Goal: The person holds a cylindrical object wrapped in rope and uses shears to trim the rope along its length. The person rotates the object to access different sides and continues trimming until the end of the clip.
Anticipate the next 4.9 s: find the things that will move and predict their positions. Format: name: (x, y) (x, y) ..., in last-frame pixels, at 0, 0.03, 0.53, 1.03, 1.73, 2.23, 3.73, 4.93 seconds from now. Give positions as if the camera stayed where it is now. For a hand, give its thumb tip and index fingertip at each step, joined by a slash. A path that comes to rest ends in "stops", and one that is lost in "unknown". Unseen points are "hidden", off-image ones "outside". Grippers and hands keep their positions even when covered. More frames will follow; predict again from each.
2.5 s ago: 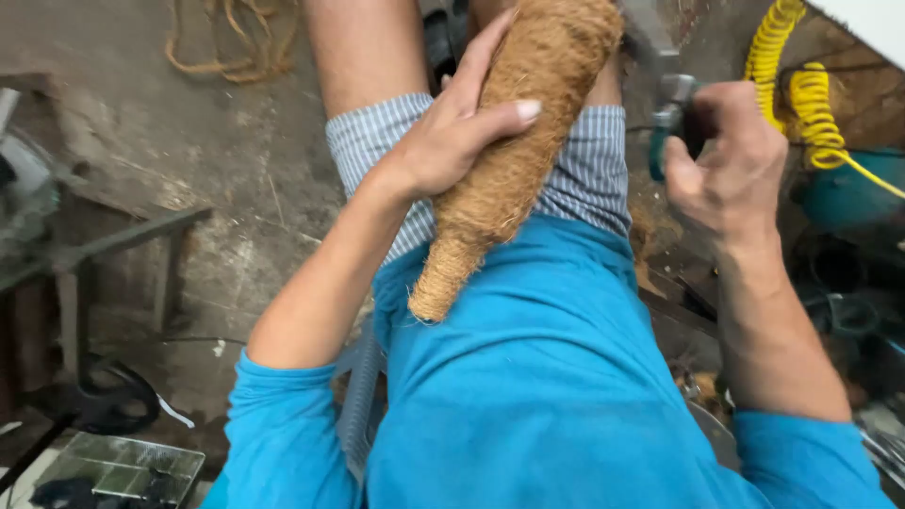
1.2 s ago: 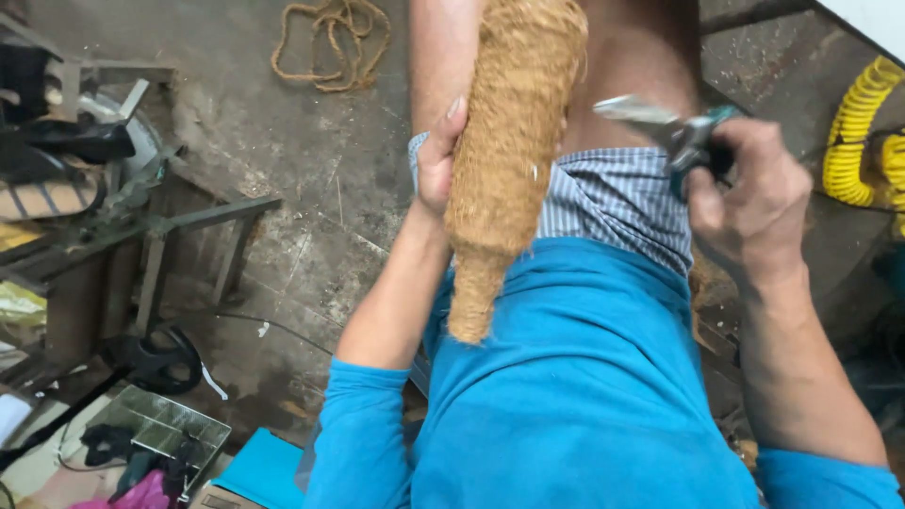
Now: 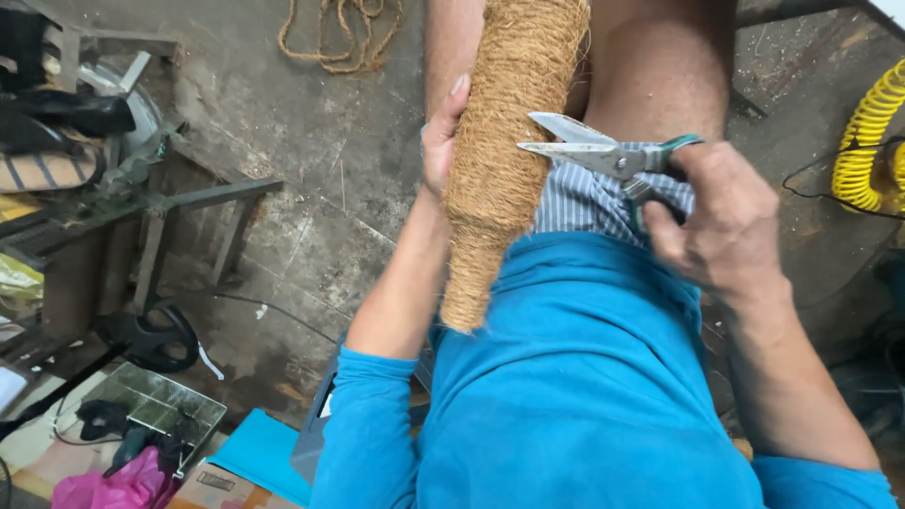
rope-wrapped bottle: (509, 134) (509, 135) (516, 143) (527, 143) (534, 157) (525, 212) (540, 55) (540, 68)
green-handled metal shears: (622, 161) (626, 160) (650, 157) (659, 135) (673, 110) (595, 140) (652, 147) (658, 150)
left hand: (472, 84)/(519, 63) (473, 82)/(524, 66) (479, 88)/(556, 87) (473, 95)/(576, 100) (501, 96)/(594, 118) (531, 124)/(595, 143) (487, 54)/(494, 21) (491, 52)/(502, 50)
right hand: (652, 196)/(677, 159) (658, 194)/(682, 159) (669, 201)/(689, 171) (669, 191)/(706, 148) (693, 158)/(723, 133) (625, 202)/(628, 99) (680, 183)/(708, 150) (687, 195)/(708, 162)

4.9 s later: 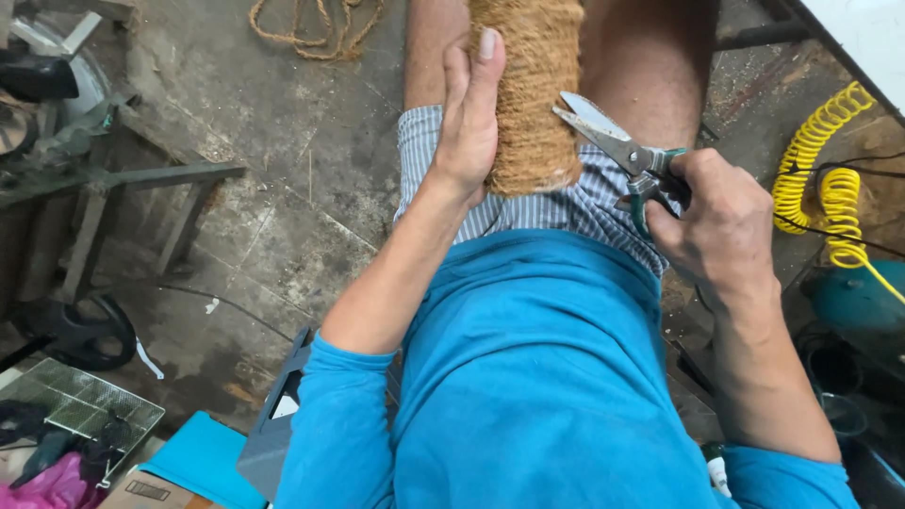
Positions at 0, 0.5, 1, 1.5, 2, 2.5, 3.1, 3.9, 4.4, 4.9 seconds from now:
rope-wrapped bottle: (533, 64) (531, 67) (546, 67) (543, 68) (541, 67) (536, 73) (546, 91) (548, 113) (554, 110) (556, 120)
green-handled metal shears: (633, 157) (628, 158) (637, 149) (636, 156) (627, 156) (631, 132) (639, 134) (654, 120) (666, 118) (654, 133)
left hand: (488, 42)/(495, 44) (488, 51)/(491, 42) (504, 45)/(514, 53) (516, 61)/(507, 47) (513, 65)/(507, 50) (501, 79)/(513, 63) (500, 99)/(537, 79) (498, 118)/(536, 115) (528, 159)/(547, 109) (556, 176)/(528, 104)
right hand: (658, 201)/(678, 171) (647, 205)/(669, 168) (653, 189)/(678, 165) (649, 194)/(683, 163) (635, 197)/(672, 162) (636, 181)/(672, 143) (645, 181)/(680, 142) (658, 171)/(693, 136) (683, 160)/(708, 147) (678, 165)/(701, 152)

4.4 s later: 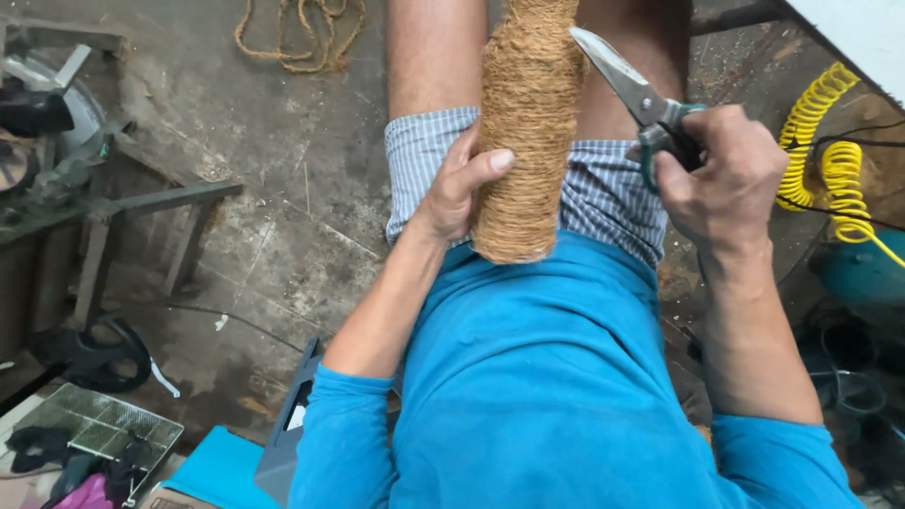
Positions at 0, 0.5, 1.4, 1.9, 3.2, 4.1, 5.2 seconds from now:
rope-wrapped bottle: (532, 106) (535, 116) (564, 128) (560, 114) (553, 132) (554, 129) (539, 127)
green-handled metal shears: (648, 105) (637, 121) (670, 134) (688, 119) (654, 136) (644, 134) (637, 148)
left hand: (509, 158)/(525, 106) (537, 173)/(507, 101) (592, 177)/(532, 101) (596, 175)/(513, 85) (580, 198)/(505, 106) (580, 200)/(507, 107) (562, 185)/(502, 104)
right hand: (669, 146)/(692, 132) (663, 152)/(685, 138) (703, 175)/(727, 144) (690, 170)/(749, 133) (671, 173)/(710, 150) (663, 175)/(696, 147) (669, 181)/(691, 161)

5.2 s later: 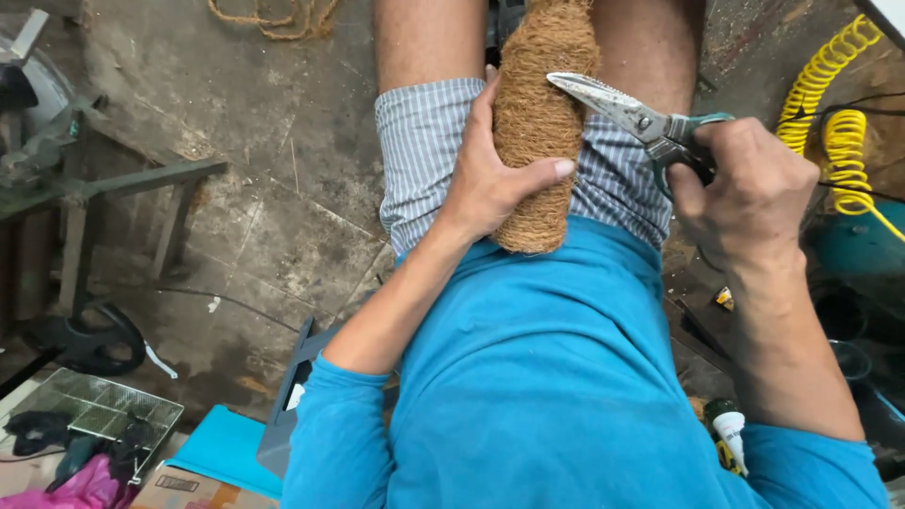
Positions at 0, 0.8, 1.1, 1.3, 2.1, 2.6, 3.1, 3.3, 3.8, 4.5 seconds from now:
rope-wrapped bottle: (543, 102) (522, 92) (499, 81) (498, 84) (480, 76) (491, 87) (517, 107) (521, 110) (554, 119) (569, 137)
green-handled metal shears: (646, 123) (626, 158) (606, 194) (605, 178) (604, 188) (622, 145) (610, 121) (653, 100) (696, 62) (746, 26)
left hand: (568, 166)/(502, 75) (471, 78)/(521, 62) (439, 66)/(457, 34) (425, 70)/(475, 36) (433, 77)/(511, 44) (431, 88)/(479, 67) (462, 104)/(513, 82) (479, 129)/(522, 94) (498, 167)/(561, 104) (514, 197)/(564, 100)
right hand: (679, 159)/(704, 137) (656, 191)/(678, 164) (632, 231)/(653, 184) (630, 206)/(651, 180) (621, 234)/(645, 184) (624, 205)/(661, 157) (629, 171)/(649, 144) (661, 155)/(698, 120) (703, 121)/(738, 84) (737, 85)/(785, 51)

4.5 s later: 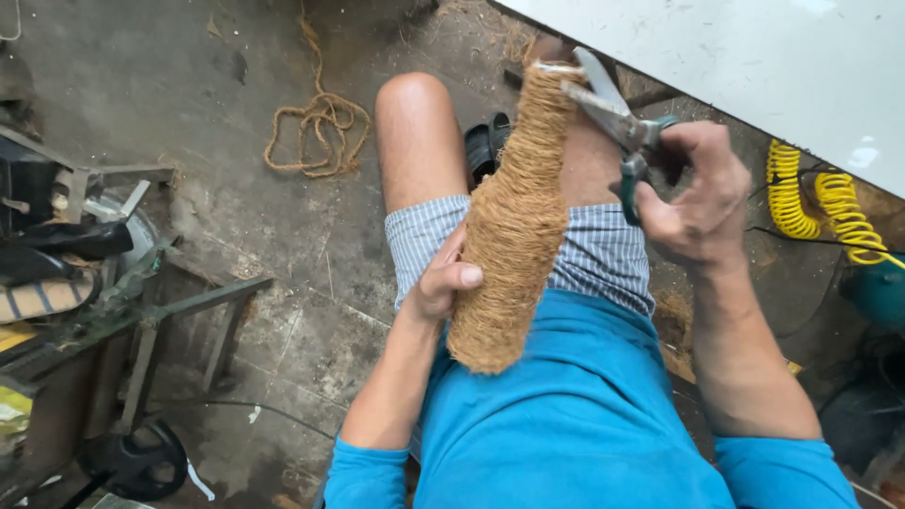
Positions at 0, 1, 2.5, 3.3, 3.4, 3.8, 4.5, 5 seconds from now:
rope-wrapped bottle: (518, 226) (501, 222) (493, 228) (470, 266) (472, 270) (474, 272) (462, 242) (439, 229)
green-handled metal shears: (635, 134) (687, 165) (688, 152) (606, 171) (610, 173) (618, 176) (607, 133) (540, 205)
left hand: (479, 276)/(514, 200) (487, 289)/(460, 189) (471, 284)/(474, 197) (417, 288)/(504, 272) (419, 289)/(504, 279) (426, 286)/(507, 275) (422, 262)/(472, 238) (384, 234)/(471, 207)
right hand: (643, 173)/(668, 147) (731, 217)/(744, 153) (672, 196)/(703, 172) (644, 222)/(644, 157) (652, 219)/(646, 161) (665, 220)/(659, 173) (597, 180)/(581, 174) (577, 236)/(575, 204)

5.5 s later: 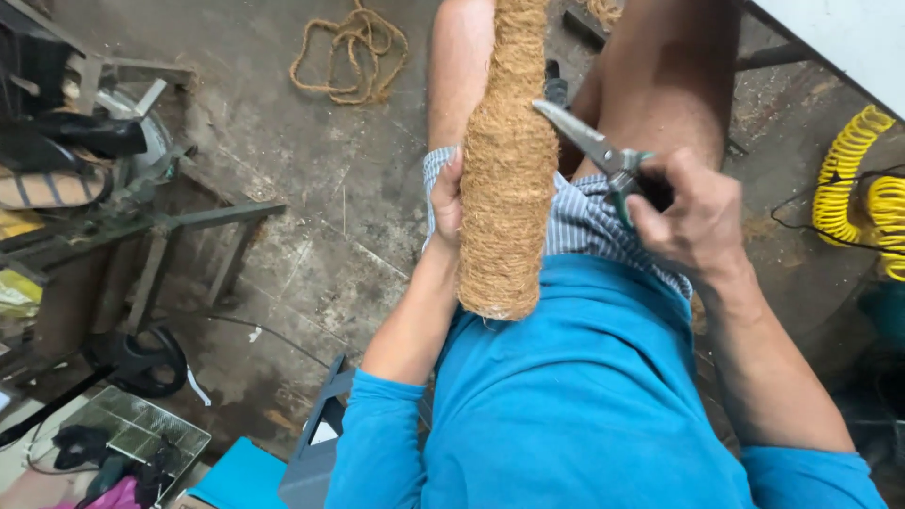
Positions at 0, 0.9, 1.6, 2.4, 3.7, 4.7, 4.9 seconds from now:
rope-wrapped bottle: (509, 158) (525, 156) (490, 153) (477, 148) (474, 142) (483, 144) (499, 142)
green-handled metal shears: (609, 157) (617, 160) (625, 209) (595, 247) (614, 232) (590, 185) (586, 177)
left hand: (458, 155)/(526, 139) (486, 137)/(523, 119) (436, 129)/(517, 123) (431, 121)/(469, 101) (424, 106)/(468, 87) (432, 124)/(463, 105) (452, 133)/(477, 113)
right hand: (636, 197)/(648, 172) (650, 187)/(666, 168) (655, 242)/(665, 200) (631, 272)/(642, 231) (645, 247)/(656, 220) (612, 223)/(625, 187) (610, 216)/(629, 175)

